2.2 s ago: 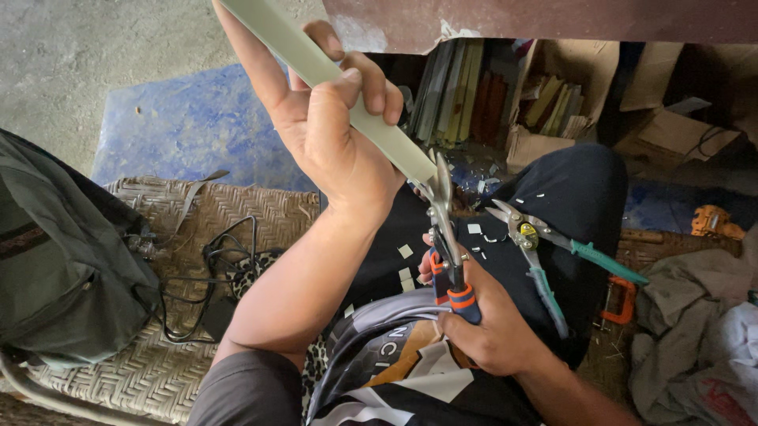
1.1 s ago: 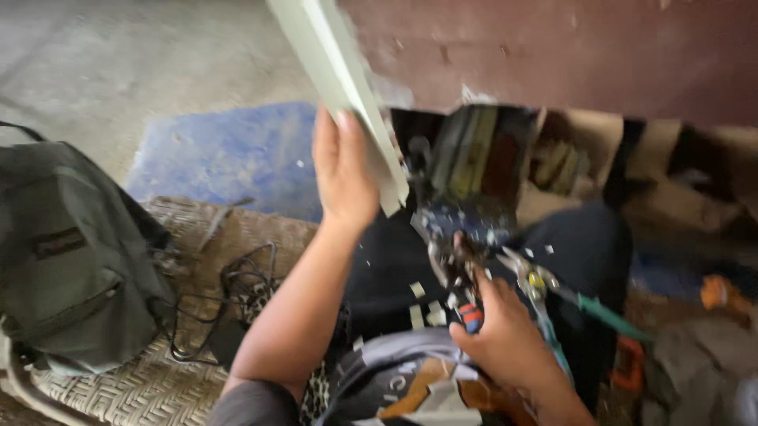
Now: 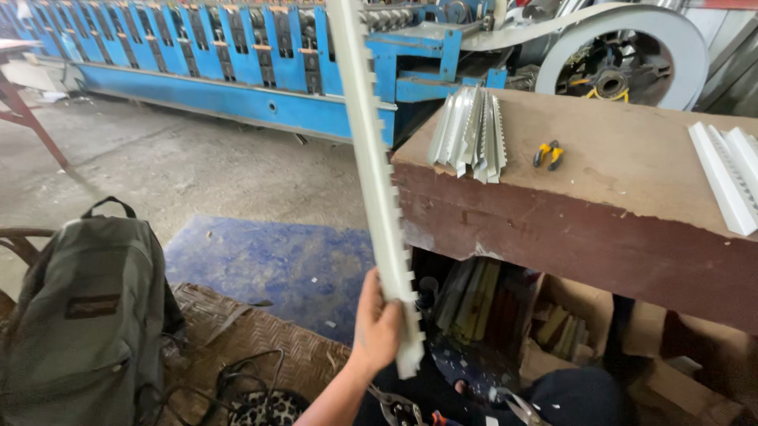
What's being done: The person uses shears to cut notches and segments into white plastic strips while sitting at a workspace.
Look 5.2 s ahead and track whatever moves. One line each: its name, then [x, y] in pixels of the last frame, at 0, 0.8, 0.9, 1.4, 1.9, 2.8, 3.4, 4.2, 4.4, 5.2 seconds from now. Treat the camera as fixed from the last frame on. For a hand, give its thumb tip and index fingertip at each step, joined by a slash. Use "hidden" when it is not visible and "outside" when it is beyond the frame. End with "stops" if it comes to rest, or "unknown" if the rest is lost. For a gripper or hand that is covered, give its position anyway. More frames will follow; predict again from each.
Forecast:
white notched strip: [374, 172] [437, 178] [439, 177] [482, 188] [470, 171] [424, 226] [420, 234] [433, 244] [438, 245] [436, 251]
teal handled snips: [523, 411] hidden hidden hidden hidden [508, 388] [507, 391] [514, 385] [508, 387] [499, 386]
left hand: [391, 301]/[391, 264] [440, 307]/[441, 303] [446, 316]/[448, 295] [476, 292]/[481, 278] [461, 308]/[468, 299] [448, 292]/[459, 265] [448, 300]/[458, 273] [453, 300]/[460, 277] [462, 311]/[464, 287] [446, 280]/[454, 260]
right hand: [394, 395]/[387, 375] [381, 348]/[374, 327] [385, 338]/[379, 315] [413, 326]/[407, 295] [466, 358]/[461, 316] outside/[489, 397] outside/[486, 412] outside/[488, 402] outside/[484, 412] outside/[482, 405]

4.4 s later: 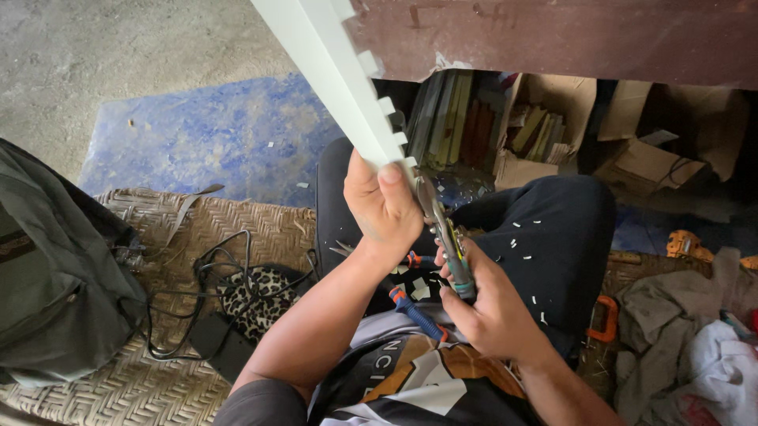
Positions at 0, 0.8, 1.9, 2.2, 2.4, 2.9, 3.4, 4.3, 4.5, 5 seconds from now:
white notched strip: [341, 83] [337, 91] [333, 100] [334, 100] [334, 100] [347, 104] [346, 106] [331, 107] stops
left hand: [389, 165]/[392, 134] [356, 130]/[370, 99] [373, 153]/[382, 128] [377, 154]/[386, 133] [371, 152]/[381, 129] [389, 161]/[390, 139] [392, 160]/[390, 132] [362, 144]/[368, 115] [371, 149]/[378, 124] [370, 149]/[379, 126]
right hand: [445, 293]/[438, 262] [442, 275]/[438, 254] [442, 286]/[437, 258] [440, 278]/[435, 248] [438, 270]/[439, 260] [441, 282]/[432, 249] [440, 284]/[433, 251] [443, 274]/[434, 233] [438, 276]/[430, 239] [438, 279]/[430, 238]

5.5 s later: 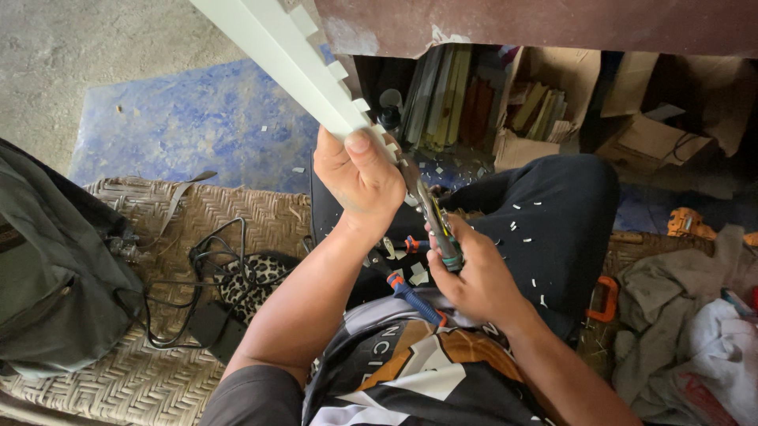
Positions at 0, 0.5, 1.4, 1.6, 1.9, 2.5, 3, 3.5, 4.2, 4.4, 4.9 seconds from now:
white notched strip: [317, 92] [325, 105] [333, 110] [318, 104] [319, 104] [325, 109] [331, 112] [334, 115] [340, 119] [344, 120] [319, 106]
left hand: [358, 138]/[368, 116] [368, 148]/[372, 127] [375, 152]/[382, 135] [335, 135]/[355, 113] [339, 133]/[352, 111] [360, 142]/[369, 123] [362, 142]/[371, 121] [367, 145]/[375, 131] [378, 149]/[380, 134] [379, 149]/[380, 128] [332, 118]/[350, 109]

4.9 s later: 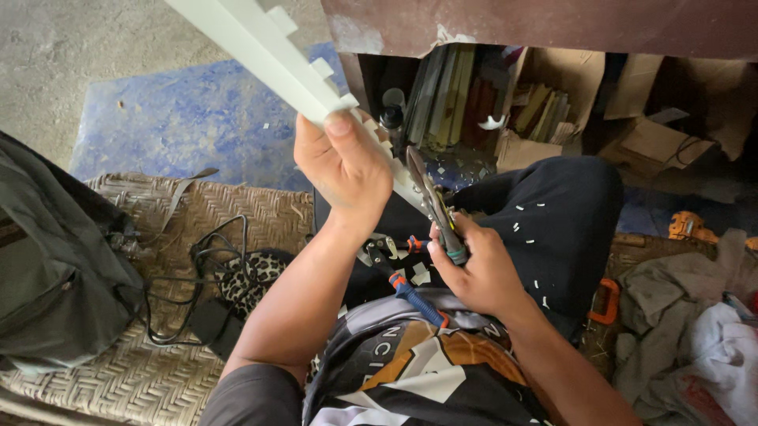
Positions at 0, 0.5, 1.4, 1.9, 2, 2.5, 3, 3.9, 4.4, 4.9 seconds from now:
white notched strip: [322, 104] [328, 120] [332, 120] [335, 124] [335, 125] [339, 125] [327, 107] [330, 121] [332, 124] [338, 126]
left hand: [335, 116]/[352, 107] [358, 146]/[369, 118] [370, 144]/[373, 123] [378, 160]/[390, 146] [379, 161]/[391, 144] [379, 160]/[397, 154] [345, 121]/[355, 106] [359, 142]/[365, 118] stops
right hand: [432, 245]/[436, 236] [433, 261]/[433, 236] [435, 257]/[433, 230] [433, 264]/[429, 235] [432, 264]/[429, 233] [431, 256]/[431, 235] [431, 242]/[438, 234] [433, 258]/[431, 228] [431, 256]/[429, 229] [432, 249]/[432, 231]

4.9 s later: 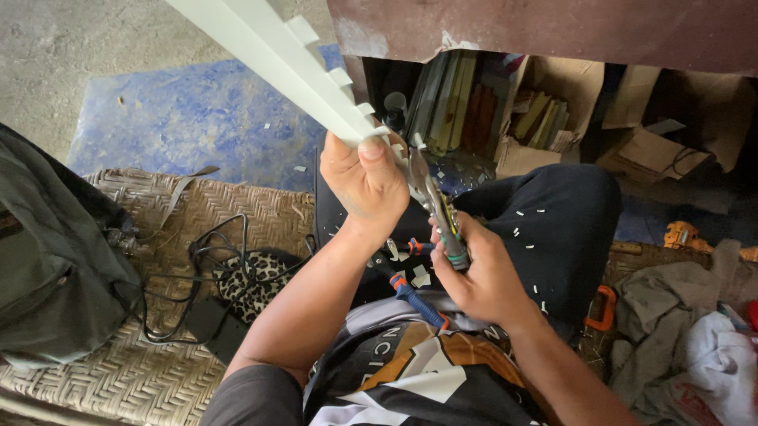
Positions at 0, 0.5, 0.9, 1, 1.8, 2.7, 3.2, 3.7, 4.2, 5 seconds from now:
left hand: [372, 138]/[375, 114] [381, 147]/[390, 140] [377, 148]/[385, 125] [365, 148]/[373, 114] [363, 133]/[367, 105] [373, 133]/[373, 106] [367, 130]/[369, 110] [382, 145]/[384, 133] [349, 148]/[364, 123] [353, 137]/[359, 123]

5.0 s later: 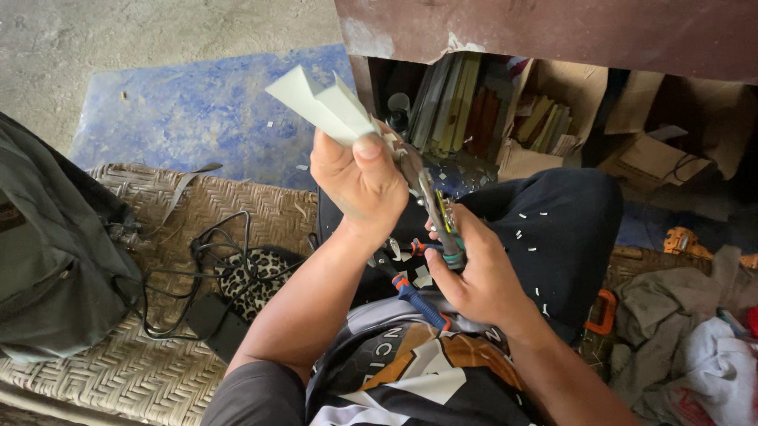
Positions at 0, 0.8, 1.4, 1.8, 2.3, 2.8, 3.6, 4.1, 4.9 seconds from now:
white notched strip: [355, 128] [357, 127] [368, 139] [368, 140] [369, 142] [372, 92] [475, 150] [463, 170] [436, 184]
teal handled snips: [436, 213] [434, 212] [436, 212] [436, 212] [437, 214] [478, 190] [561, 222] [523, 233] [514, 234]
left hand: [367, 136]/[371, 124] [370, 135]/[377, 128] [381, 149]/[389, 139] [383, 150]/[389, 140] [384, 152]/[391, 143] [366, 77]/[361, 45] [524, 127]/[484, 164] [505, 174]/[487, 191] [475, 186]/[467, 188]
right hand: [431, 250]/[435, 227] [428, 234]/[436, 229] [428, 254]/[430, 228] [428, 256]/[429, 228] [428, 246]/[433, 229] [459, 241]/[458, 213] [546, 260]/[551, 227] [515, 264]/[515, 242] [506, 273]/[500, 256]

